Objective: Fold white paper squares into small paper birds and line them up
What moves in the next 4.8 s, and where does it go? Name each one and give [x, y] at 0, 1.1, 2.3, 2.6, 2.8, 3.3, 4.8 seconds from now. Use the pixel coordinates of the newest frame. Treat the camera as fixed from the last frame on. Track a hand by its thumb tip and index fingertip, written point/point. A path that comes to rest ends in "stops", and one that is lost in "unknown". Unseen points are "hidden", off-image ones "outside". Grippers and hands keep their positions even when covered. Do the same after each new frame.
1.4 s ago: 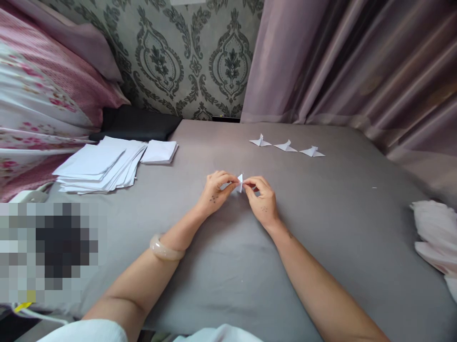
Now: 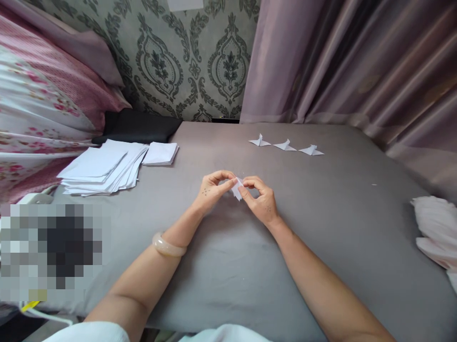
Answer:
left hand: [237, 181]/[234, 183] [240, 184]/[240, 184] [243, 183]/[241, 184] [246, 194]/[242, 188] [246, 194]/[242, 191] [244, 187]/[238, 184] [243, 184]/[241, 182]
right hand: [240, 188]/[242, 188] [246, 184]/[246, 179] [245, 182]/[244, 180] [243, 185]/[243, 186] [249, 179]/[246, 177] [244, 184]/[243, 183] [246, 185]/[244, 184]

